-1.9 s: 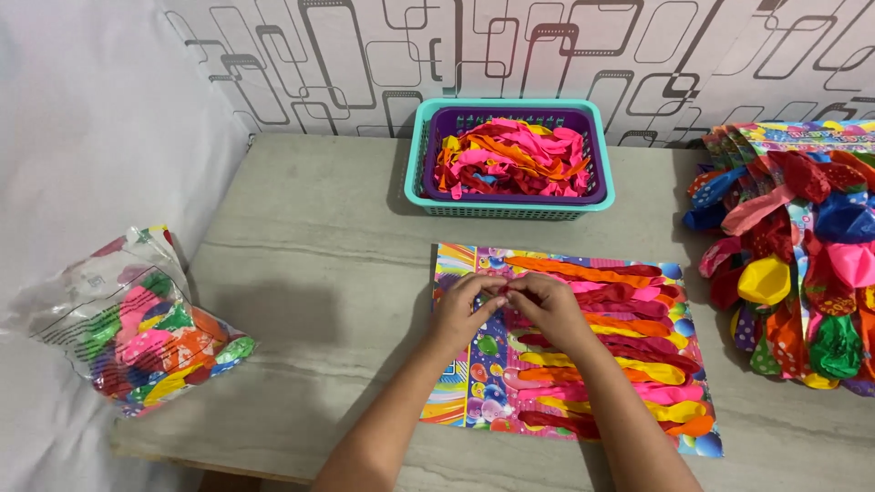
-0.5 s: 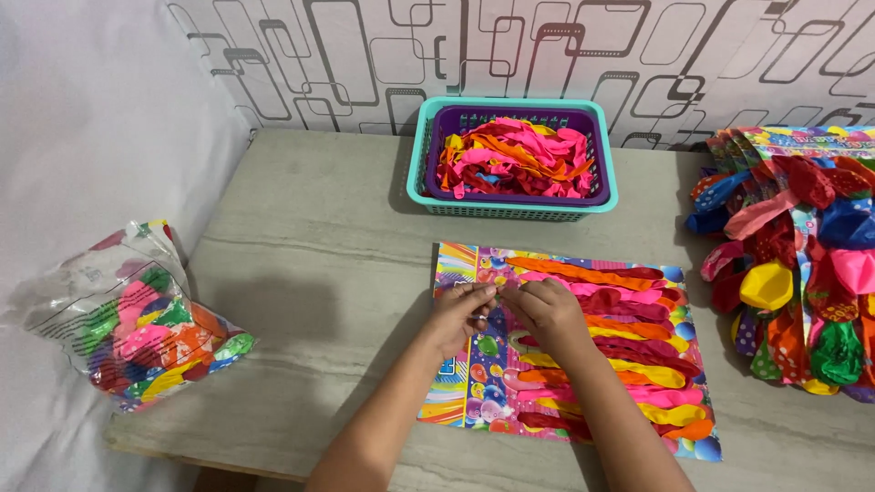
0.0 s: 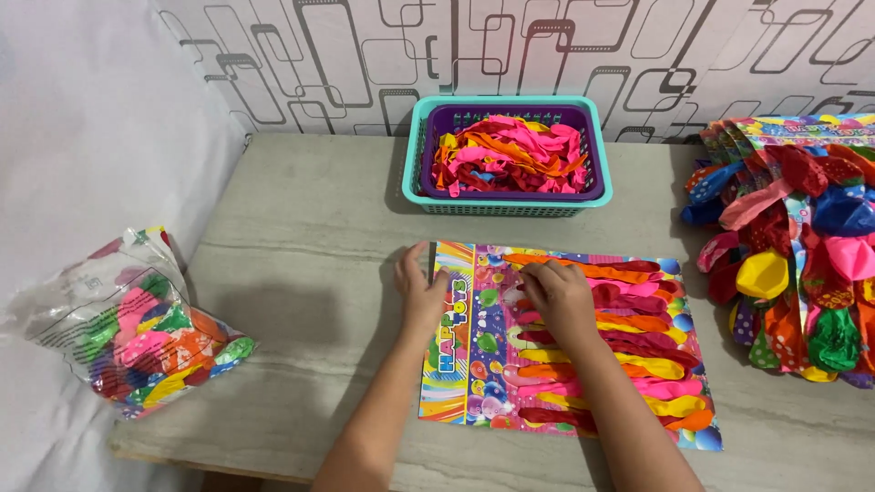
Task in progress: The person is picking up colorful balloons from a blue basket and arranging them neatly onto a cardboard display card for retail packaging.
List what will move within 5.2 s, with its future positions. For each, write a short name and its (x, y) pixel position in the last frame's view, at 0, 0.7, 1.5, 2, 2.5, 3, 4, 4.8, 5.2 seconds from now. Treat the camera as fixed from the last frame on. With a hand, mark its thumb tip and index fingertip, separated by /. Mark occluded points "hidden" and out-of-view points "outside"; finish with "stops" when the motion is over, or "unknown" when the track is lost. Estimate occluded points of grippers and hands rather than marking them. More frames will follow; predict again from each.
colorful balloon display card: (569, 344) (569, 343) (571, 344) (573, 342) (574, 342) (570, 339) (565, 339) (553, 335) (551, 334)
dark red long balloon: (528, 294) (523, 294) (525, 297) (530, 298) (526, 296) (523, 298) (560, 279) (586, 282) (556, 271)
left hand: (446, 273)/(425, 245) (466, 289)/(471, 264) (471, 292)/(477, 266) (470, 289)/(475, 266) (471, 292)/(478, 269) (465, 288)/(470, 265) (457, 287)/(455, 261) (447, 287)/(440, 261) (432, 275)/(410, 239)
right hand: (526, 274)/(523, 272) (525, 272)/(525, 271) (527, 273)/(525, 271) (531, 272)/(529, 269) (526, 273)/(525, 273) (530, 284)/(524, 272) (564, 282)/(560, 271) (657, 271)/(655, 255) (608, 255)/(602, 243)

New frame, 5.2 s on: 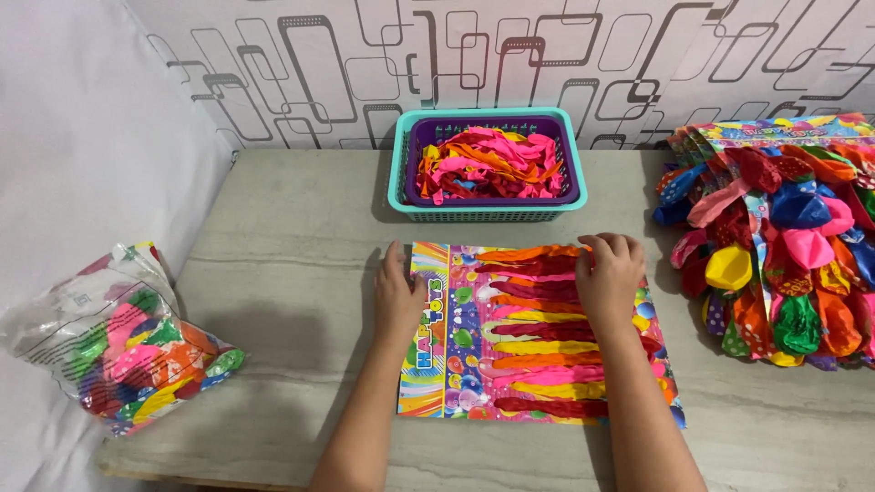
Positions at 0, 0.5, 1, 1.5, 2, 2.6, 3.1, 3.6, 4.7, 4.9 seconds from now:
pink long balloon: hidden hidden (480, 148) (469, 268) (509, 297) (538, 320) (493, 299) (487, 297) (527, 289) (598, 296)
left hand: (419, 279)/(397, 245) (422, 273)/(413, 244) (429, 274)/(428, 249) (466, 281)/(483, 279) (507, 317)/(510, 325) (513, 340)/(525, 328) (498, 310)/(498, 298) (492, 304)/(495, 296) (440, 287)/(425, 254) (424, 275)/(397, 253)
right hand: (587, 254)/(580, 243) (487, 178)/(480, 174) (497, 158)/(486, 153) (484, 314)/(476, 313) (510, 287)/(498, 293) (572, 261)/(567, 258) (500, 307)/(496, 302) (501, 304)/(496, 299) (523, 288)/(521, 282) (673, 245)/(661, 246)

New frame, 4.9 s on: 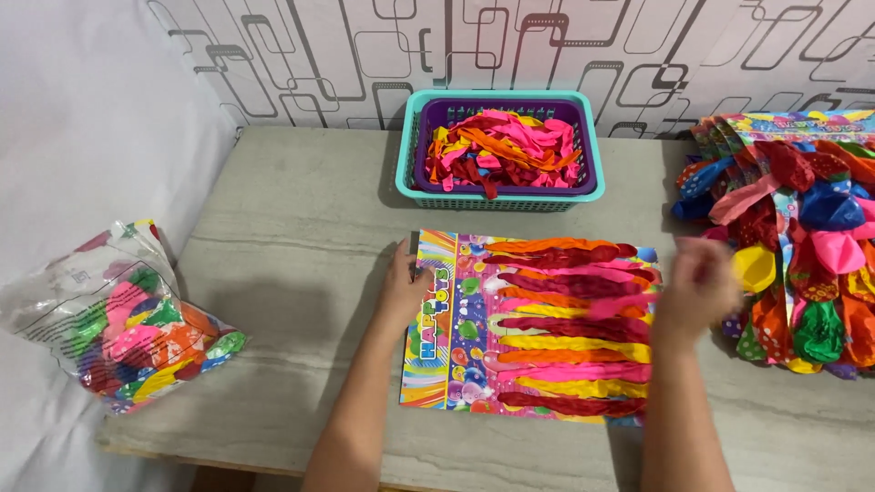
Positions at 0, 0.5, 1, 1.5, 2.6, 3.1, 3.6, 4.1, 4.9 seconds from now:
colorful balloon display card: (541, 328) (556, 330) (569, 343) (568, 341) (531, 307) (519, 312) stops
pink long balloon: (622, 303) (638, 294) (644, 302) (635, 302) (561, 280) (533, 271) stops
red long balloon: (489, 184) (489, 184) (489, 184) (489, 184) (489, 184) (489, 184) (493, 185) (516, 208) (608, 252)
left hand: (431, 266)/(405, 241) (458, 292)/(457, 262) (472, 302)/(477, 272) (469, 300)/(474, 268) (432, 279)/(430, 252) (424, 283)/(417, 253) (397, 258)/(384, 228) (435, 268)/(447, 246) (465, 315)/(466, 268)
right hand: (697, 247)/(684, 247) (529, 283)/(528, 280) (517, 282)/(518, 281) (517, 287)/(515, 286) (568, 282)/(574, 272) (628, 261)/(627, 256) (511, 197)/(496, 182) (563, 231)/(556, 231) (619, 246)/(620, 240)

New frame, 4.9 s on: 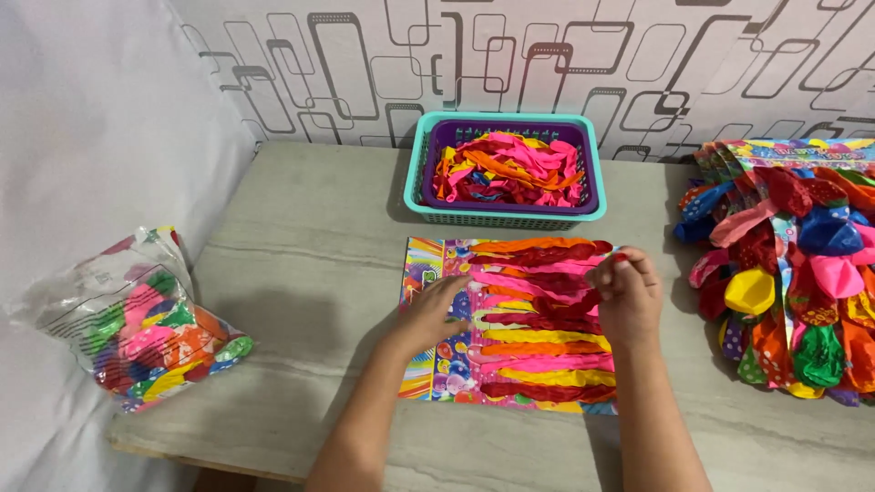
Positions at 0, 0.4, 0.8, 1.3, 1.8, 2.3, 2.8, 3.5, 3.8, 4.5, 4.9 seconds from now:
colorful balloon display card: (525, 323) (532, 315) (533, 309) (533, 309) (533, 309) (537, 308) (542, 307) (540, 308) (539, 308) (535, 310) (538, 330)
red long balloon: (610, 268) (552, 285) (502, 302) (495, 306) (530, 306) (544, 320) (538, 320) (530, 322) (515, 346) (535, 371) (535, 371)
left hand: (468, 327)/(470, 281) (483, 314)/(482, 274) (497, 308)/(497, 304) (484, 302)/(488, 304) (469, 298)/(470, 296) (434, 302)/(432, 278) (447, 324)/(455, 304) (445, 325)/(452, 305) (442, 326)/(448, 306) (433, 308)/(416, 256) (433, 318)/(426, 266)
right hand: (620, 263)/(622, 257) (547, 284)/(546, 270) (499, 311)/(495, 304) (499, 310)/(493, 305) (496, 327)/(493, 320) (493, 367)/(483, 369) (490, 371)/(485, 369) (502, 376)/(482, 374) (511, 364)/(501, 353) (610, 263)/(612, 259) (510, 183)/(504, 178)

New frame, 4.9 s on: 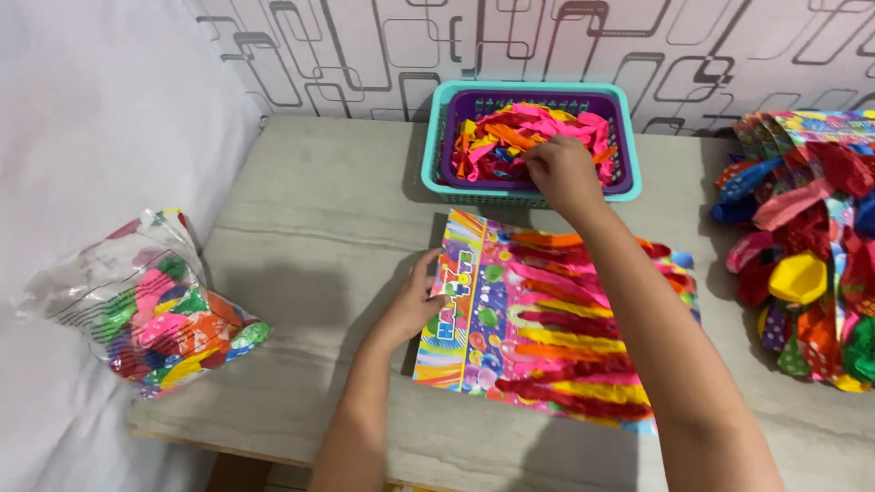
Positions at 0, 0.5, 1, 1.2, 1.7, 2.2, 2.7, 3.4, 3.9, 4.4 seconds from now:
yellow long balloon: hidden (518, 119) (621, 219) (576, 290) (520, 295) (567, 313) (574, 303) (595, 279) (602, 292) (603, 295)
left hand: (450, 306)/(442, 251) (453, 312)/(445, 256) (438, 283)/(431, 258) (490, 288)/(494, 274) (513, 299)/(512, 293) (519, 337)/(524, 333) (519, 321)/(523, 316) (505, 293)/(510, 297) (491, 286)/(501, 275) (456, 269)/(446, 249)
right hand: (532, 162)/(525, 157) (530, 127)/(528, 120) (666, 173)/(667, 175) (570, 258)/(566, 257) (520, 301)/(514, 294) (599, 311)/(590, 295) (587, 275)/(571, 254) (515, 297)/(511, 297) (523, 289)/(522, 289) (531, 280)/(527, 280)

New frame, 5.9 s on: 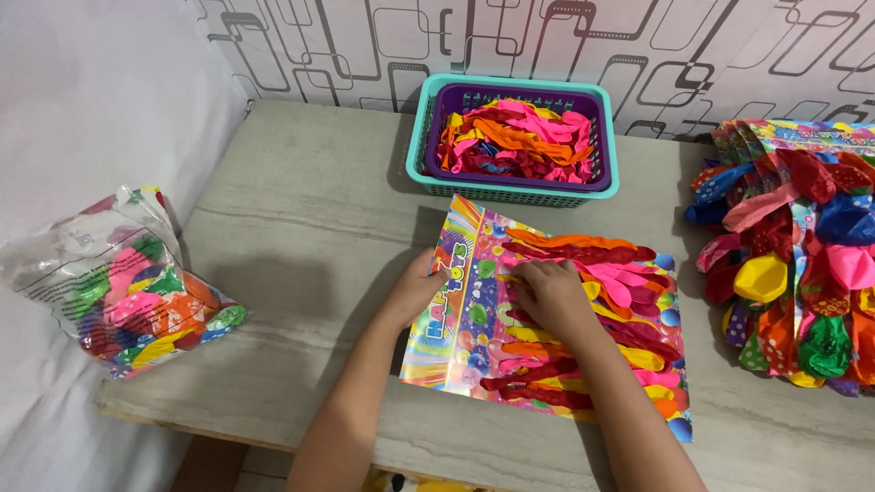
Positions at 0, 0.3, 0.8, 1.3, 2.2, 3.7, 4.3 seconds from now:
yellow long balloon: (585, 290) (535, 272) (557, 266) (557, 278) stops
crimson long balloon: hidden hidden hidden hidden (524, 161) (496, 292) (497, 285)
left hand: (449, 277)/(459, 256) (443, 272)/(450, 260) (437, 269)/(444, 256) (424, 265)/(410, 224) (442, 255)/(454, 245) (492, 296)/(493, 288) (490, 286)/(482, 262)
right hand: (522, 286)/(513, 275) (555, 276)/(547, 263) (616, 264)/(614, 256) (605, 245)/(601, 239) (521, 156)/(517, 158) (502, 299)/(486, 276) (500, 289)/(493, 275)

